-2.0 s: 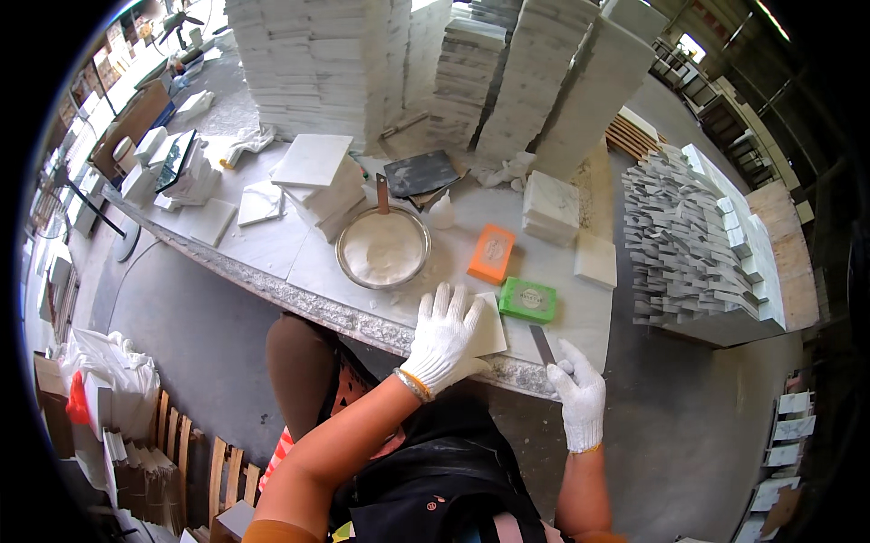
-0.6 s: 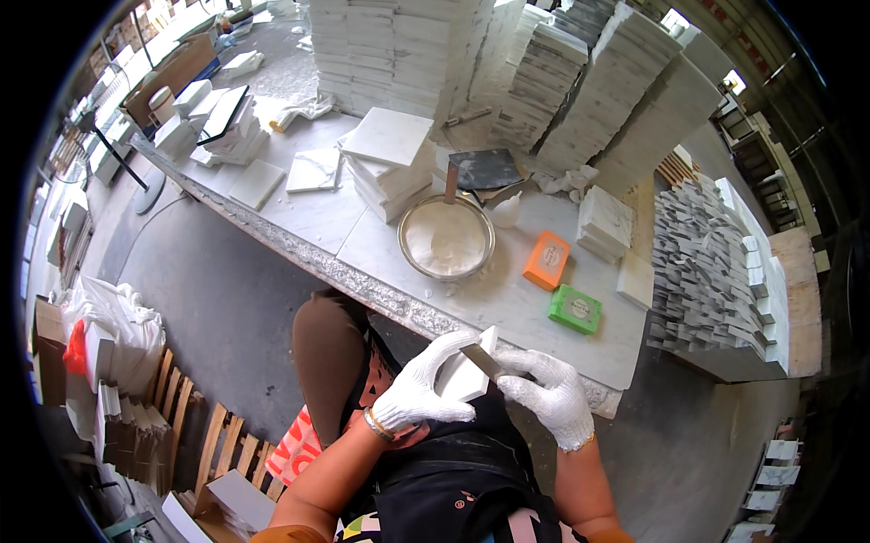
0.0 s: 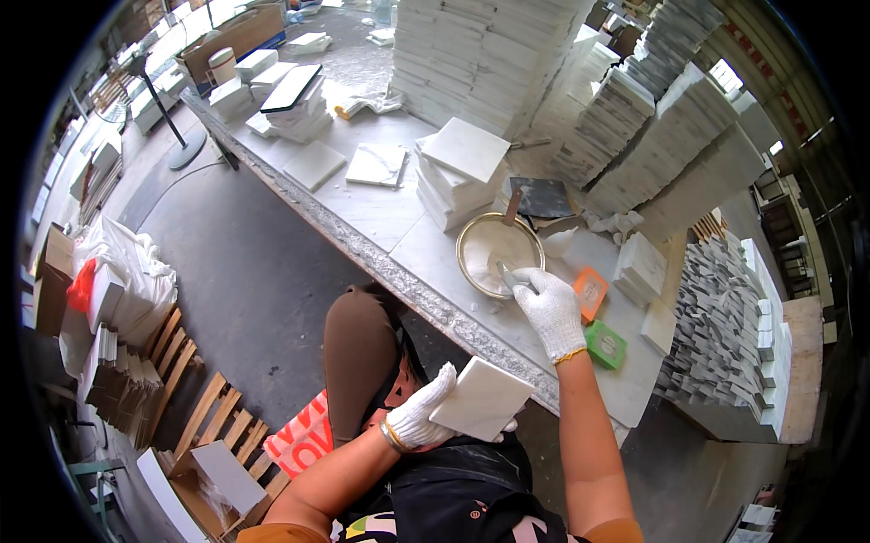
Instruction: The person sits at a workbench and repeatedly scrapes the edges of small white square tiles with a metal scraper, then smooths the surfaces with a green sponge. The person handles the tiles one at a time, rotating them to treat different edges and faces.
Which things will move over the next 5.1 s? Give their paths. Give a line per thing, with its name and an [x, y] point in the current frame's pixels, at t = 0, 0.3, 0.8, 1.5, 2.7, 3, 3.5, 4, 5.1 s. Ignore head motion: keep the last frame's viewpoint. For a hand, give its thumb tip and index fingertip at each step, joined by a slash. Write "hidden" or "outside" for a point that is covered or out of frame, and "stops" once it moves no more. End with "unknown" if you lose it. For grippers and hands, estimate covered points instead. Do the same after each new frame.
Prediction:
white square marble tile: [483, 399] [482, 403] [491, 416] [534, 406] [639, 403] stops
green sanding sponge: [605, 345] [605, 345] [605, 345] [602, 343] [650, 431] [648, 419] [646, 413] [644, 422] [646, 412]
left hand: [446, 365]/[504, 379] [444, 358]/[505, 380] [476, 367]/[508, 392] [523, 404]/[524, 397] [622, 413]/[648, 379] [604, 427]/[639, 390] stops
right hand: [521, 288]/[520, 275] [525, 315]/[536, 292] [489, 384]/[501, 356] [594, 354]/[613, 329] [663, 425]/[654, 411] [648, 411]/[652, 399] [647, 406]/[651, 396] [645, 413]/[649, 402] [645, 404]/[652, 396]

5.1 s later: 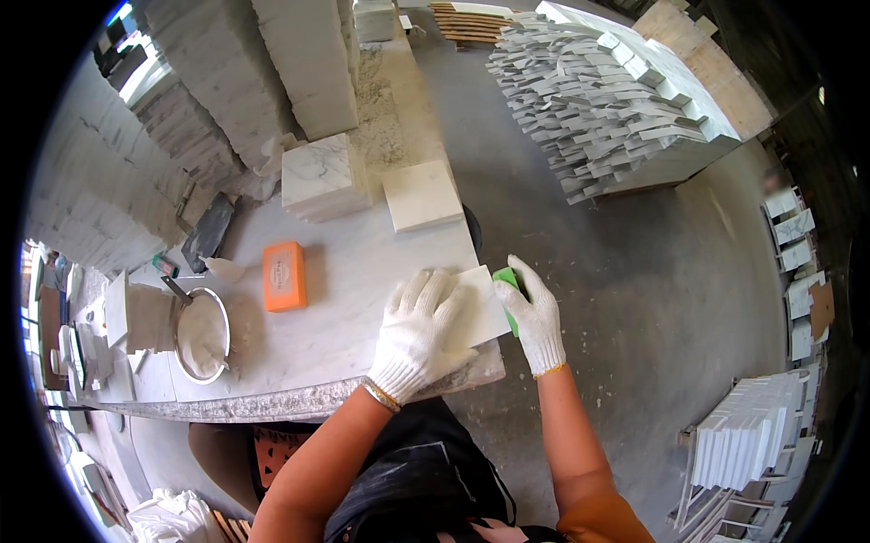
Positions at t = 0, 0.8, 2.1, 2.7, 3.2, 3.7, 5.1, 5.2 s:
white square marble tile: [470, 308] [470, 308] [471, 310] [473, 334] stops
green sanding sponge: [508, 296] [509, 297] [508, 293] [523, 316] [526, 311] [514, 322] [517, 311] [521, 312]
left hand: [467, 355]/[466, 288] [466, 354]/[466, 290] [467, 352]/[465, 289] [462, 376]/[453, 311] [475, 377]/[469, 306] stops
right hand: [499, 286]/[512, 261] [500, 293]/[515, 261] [504, 279]/[516, 255] [541, 298]/[537, 278] [528, 293]/[534, 276] [511, 306]/[533, 279] [511, 297]/[532, 271] [521, 296]/[536, 273]

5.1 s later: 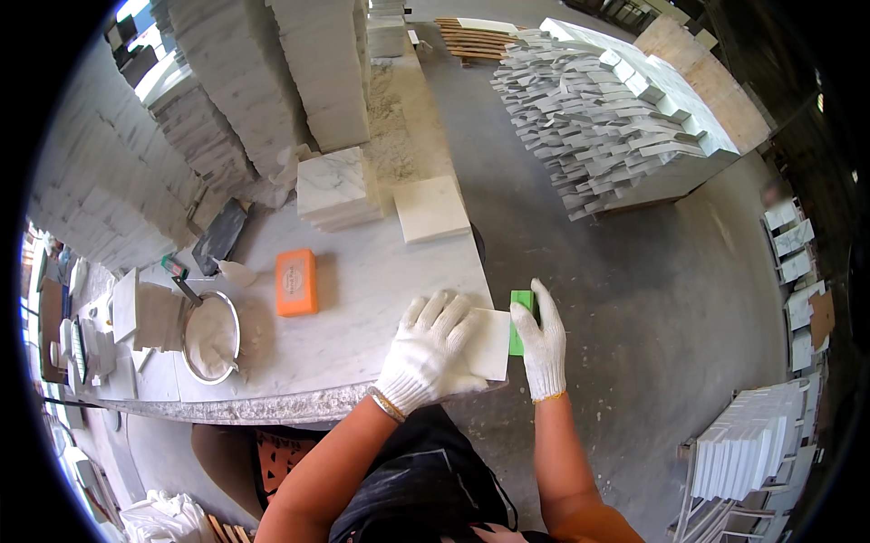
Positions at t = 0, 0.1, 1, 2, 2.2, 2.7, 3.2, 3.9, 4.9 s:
white square marble tile: [481, 343] [482, 344] [483, 343] [484, 343] [480, 343] [483, 343] [482, 343] [482, 342] [358, 443]
green sanding sponge: [521, 322] [525, 322] [522, 332] [525, 330] [511, 360] [515, 352] [514, 346] [537, 302] [387, 294]
left hand: [480, 385]/[478, 314] [477, 383]/[475, 314] [479, 385]/[477, 312] [479, 385]/[477, 313] [473, 385]/[472, 314] [476, 384]/[476, 312] [477, 384]/[474, 312] [493, 375]/[482, 312] [380, 469]/[329, 426]
right hand: [515, 308]/[535, 283] [525, 307]/[539, 286] [516, 324]/[539, 295] [520, 323]/[539, 291] [503, 361]/[528, 323] [506, 353]/[531, 315] [507, 347]/[530, 307] [533, 290]/[551, 264] [362, 368]/[367, 308]

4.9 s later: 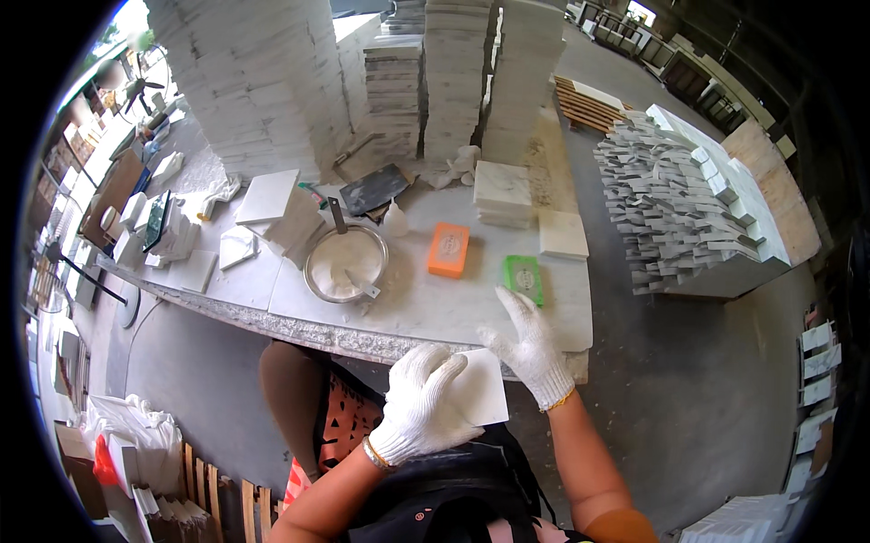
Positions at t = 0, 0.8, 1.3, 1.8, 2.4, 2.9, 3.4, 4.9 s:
white square marble tile: [473, 388] [416, 384] [435, 390] [472, 373] [448, 401] [425, 389] stops
left hand: [473, 422]/[463, 361] [438, 412]/[395, 363] [461, 424]/[424, 352] [399, 391]/[387, 360] [427, 409]/[437, 382] [406, 401]/[413, 377] [400, 394]/[407, 379] [356, 377]/[425, 382]
right hand: [490, 331]/[508, 286] [458, 429]/[443, 405] [460, 405]/[448, 394] [507, 384]/[488, 373] [496, 371]/[474, 380] [474, 394]/[461, 390] [460, 414]/[449, 395] [460, 370]/[447, 371]

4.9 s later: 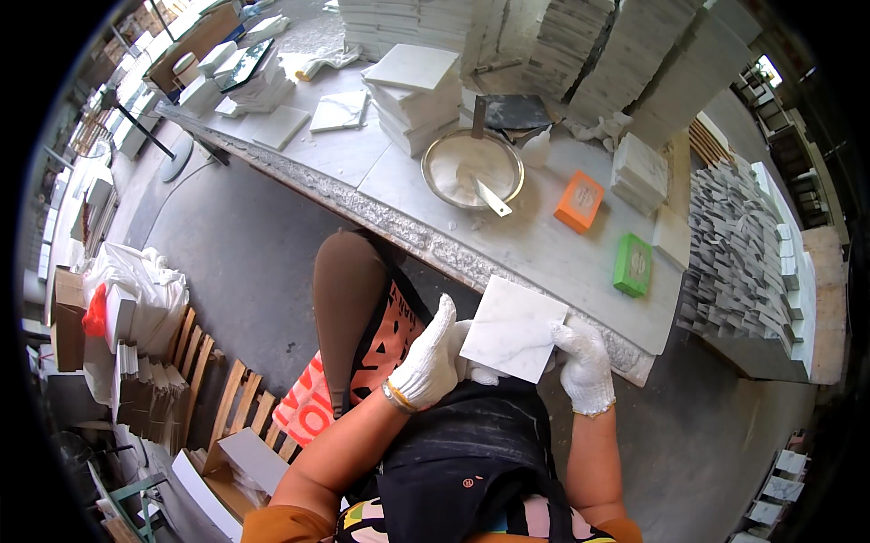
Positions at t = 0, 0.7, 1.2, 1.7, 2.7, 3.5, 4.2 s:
white square marble tile: [514, 329] [470, 305] [463, 301] [470, 311] [467, 300] [450, 245] [451, 244]
left hand: [443, 294]/[505, 325] [452, 313]/[470, 303] [445, 304]/[463, 299] [460, 317]/[471, 301] [456, 307]/[468, 293] [442, 247]/[453, 240] [444, 247]/[453, 243]
right hand: [559, 326]/[537, 321] [504, 357]/[501, 328] [479, 343]/[497, 293] [525, 329]/[527, 306] [517, 310]/[518, 295] [520, 203]/[518, 188] [529, 197]/[520, 191]

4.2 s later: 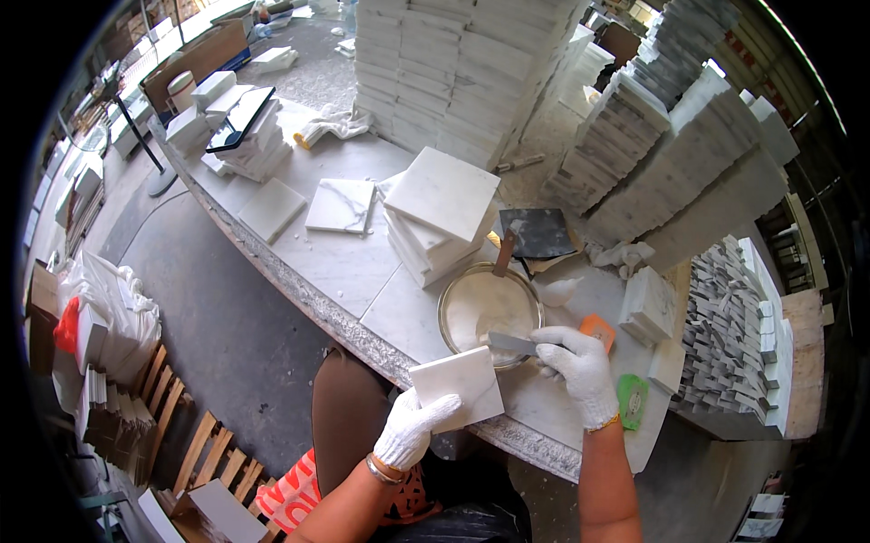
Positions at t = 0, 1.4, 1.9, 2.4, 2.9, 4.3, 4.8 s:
small white squeeze bottle: [559, 292] [559, 292] [559, 292] [559, 292] [559, 292] [567, 291] [577, 312]
right hand: [544, 347]/[534, 337] [548, 361]/[539, 348] [544, 345]/[537, 334] [547, 350]/[540, 339] [551, 356]/[546, 340] [566, 304]/[590, 275] [567, 330]/[575, 309]

